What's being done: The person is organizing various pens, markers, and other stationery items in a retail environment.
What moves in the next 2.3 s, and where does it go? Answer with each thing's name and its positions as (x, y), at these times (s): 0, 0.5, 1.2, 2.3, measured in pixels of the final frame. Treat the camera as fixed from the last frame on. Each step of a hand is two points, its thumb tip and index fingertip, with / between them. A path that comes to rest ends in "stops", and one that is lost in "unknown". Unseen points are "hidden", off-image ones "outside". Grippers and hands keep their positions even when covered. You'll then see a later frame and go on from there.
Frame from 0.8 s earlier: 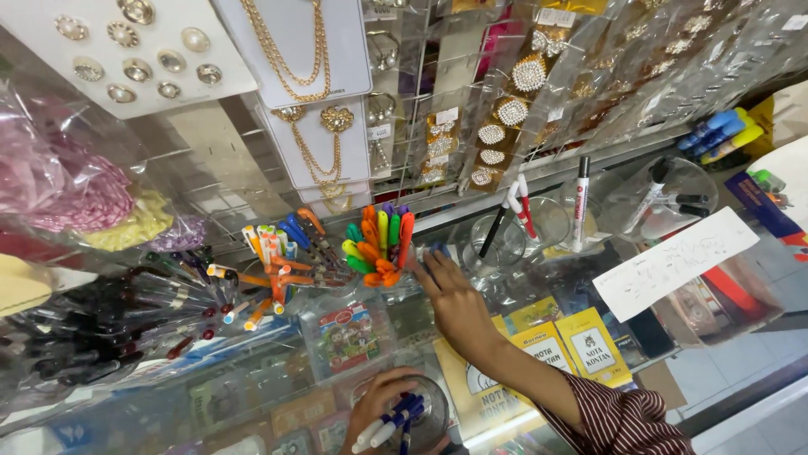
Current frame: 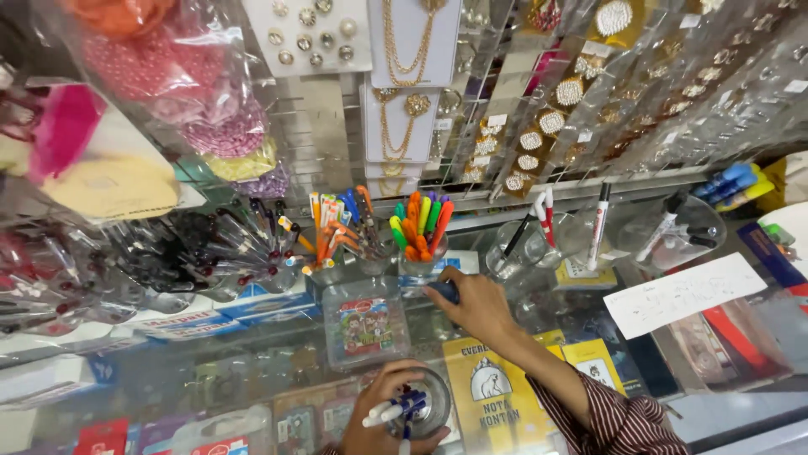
clear cup with blue-and-white markers: (413, 403) (412, 409) (413, 426) outside
blue cleaning cloth: (444, 291) (432, 269) (465, 228) outside
left hand: (442, 434)/(419, 374) (443, 438)/(419, 379) (405, 422)/(414, 405) outside/(300, 447)
right hand: (426, 292)/(446, 285) (416, 268)/(435, 273) (460, 271)/(448, 236) outside/(356, 452)

